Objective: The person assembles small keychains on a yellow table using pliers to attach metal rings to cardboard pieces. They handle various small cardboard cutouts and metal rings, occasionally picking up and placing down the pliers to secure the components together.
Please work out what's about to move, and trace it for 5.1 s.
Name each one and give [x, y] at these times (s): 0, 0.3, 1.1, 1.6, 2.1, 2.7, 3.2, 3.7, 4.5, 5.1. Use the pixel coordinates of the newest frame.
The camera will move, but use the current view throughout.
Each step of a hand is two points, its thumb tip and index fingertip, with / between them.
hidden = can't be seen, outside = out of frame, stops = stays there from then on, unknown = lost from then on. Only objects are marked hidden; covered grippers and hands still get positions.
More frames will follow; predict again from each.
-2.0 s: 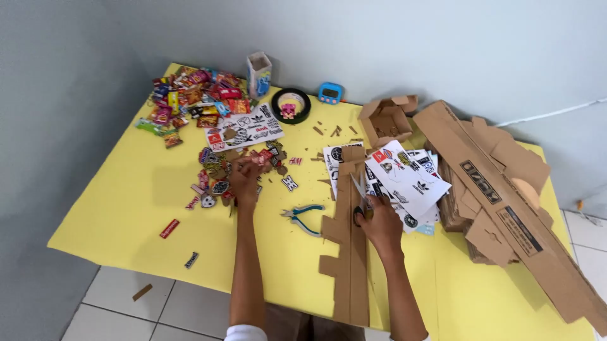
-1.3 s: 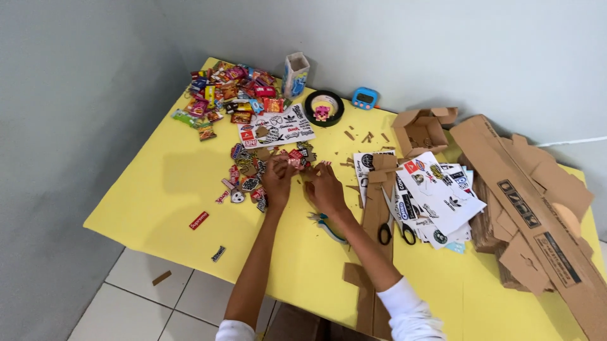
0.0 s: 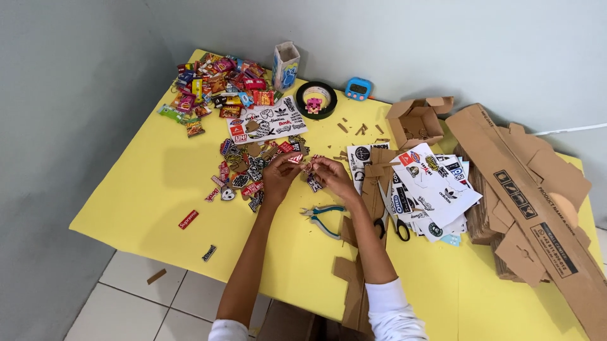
red and white logo cutout: [296, 159] [293, 156] [260, 150] [273, 154] [295, 159] [303, 160] [303, 162] [309, 162] [335, 171] [335, 197]
small open cardboard box: [416, 121] [416, 121] [416, 121] [416, 121] [416, 121] [428, 118] [426, 123] [424, 123] [426, 117] [426, 117]
small metal key ring: hidden hidden hidden hidden hidden hidden hidden hidden [395, 143] [353, 163]
left hand: [304, 166]/[298, 153] [302, 164]/[296, 151] [266, 152]/[261, 142] [280, 158]/[278, 146] [297, 166]/[299, 156] [303, 168]/[307, 157] [303, 169]/[308, 159] [306, 169]/[315, 162] [331, 173]/[343, 162] [347, 173]/[349, 162]
right hand: [315, 166]/[309, 164] [309, 177]/[308, 169] [391, 154]/[395, 145] [396, 161]/[402, 150] [399, 160]/[402, 148] [405, 164]/[405, 148] [405, 160]/[409, 146] [396, 162]/[402, 147] [395, 146]/[399, 139] [354, 164]/[362, 161]

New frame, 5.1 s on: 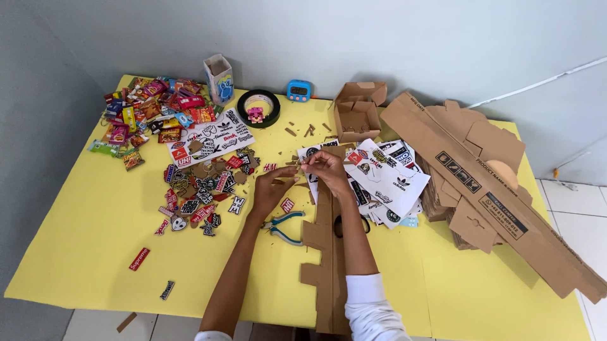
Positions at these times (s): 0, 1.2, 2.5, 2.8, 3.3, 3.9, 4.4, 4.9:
teal-handled pliers: [281, 226] [281, 226] [327, 188] [331, 192] [331, 190] [332, 190] [335, 188] [311, 203]
small metal key ring: [300, 168] [284, 174] [302, 179] [314, 189] [316, 190] [318, 189] [316, 188] [306, 182]
left hand: [296, 178]/[296, 167] [286, 172]/[283, 176] [298, 177]/[299, 178] [314, 185]/[312, 186] [317, 189]/[315, 188] [319, 192]/[318, 186] [312, 187]/[312, 185] [302, 180]/[303, 177]
right hand: [301, 168]/[309, 163] [300, 189]/[308, 176] [325, 194]/[319, 188] [313, 194]/[316, 187] [318, 192]/[319, 191] [322, 189]/[321, 190] [328, 188]/[322, 185] [320, 194]/[297, 211]

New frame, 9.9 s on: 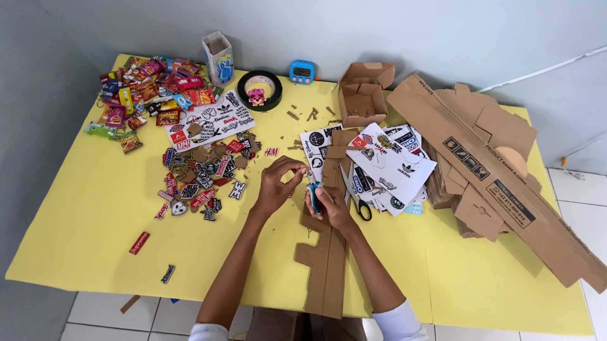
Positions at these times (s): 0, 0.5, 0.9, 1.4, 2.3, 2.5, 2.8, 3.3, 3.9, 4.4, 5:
teal-handled pliers: [314, 192] [313, 193] [316, 193] [316, 194] [338, 181] stops
small metal key ring: [308, 170] [309, 170] [309, 172] [309, 174] [318, 181] [320, 181] stops
left hand: [304, 168]/[307, 169] [306, 169]/[307, 170] [306, 171]/[308, 171] [307, 176]/[309, 176] [315, 179]/[314, 176] [319, 182]/[318, 179] [321, 182]/[320, 179] [320, 184]/[322, 178] [321, 182]/[321, 181] [321, 177]/[323, 177] [322, 182]/[321, 176]
right hand: [317, 185]/[307, 205] [318, 186]/[306, 205] [318, 186]/[309, 207] [318, 188]/[310, 209] [325, 180]/[323, 176] [322, 182]/[322, 178] [325, 180]/[323, 178] stops

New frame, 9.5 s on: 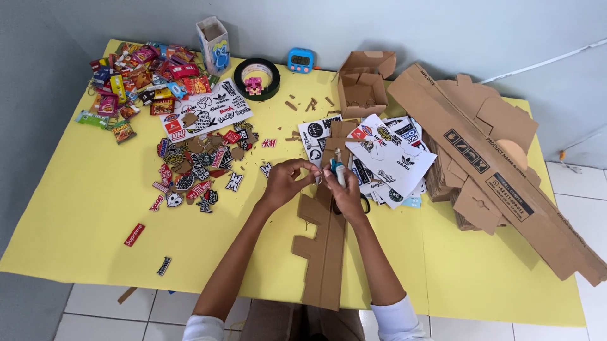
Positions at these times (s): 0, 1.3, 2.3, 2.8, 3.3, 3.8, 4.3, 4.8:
teal-handled pliers: [337, 169] [330, 177] [326, 177] [327, 176] [315, 184] stops
small metal key ring: [320, 174] [318, 175] [315, 169] [316, 167] [307, 159] stops
left hand: [316, 176]/[317, 171] [316, 175]/[318, 171] [315, 175]/[314, 168] [314, 174]/[315, 167] [303, 158]/[306, 155] stops
right hand: [323, 170]/[321, 170] [321, 173]/[324, 169] [321, 178]/[324, 171] [319, 176]/[325, 169] [327, 175]/[300, 196] [323, 175]/[299, 199] stops

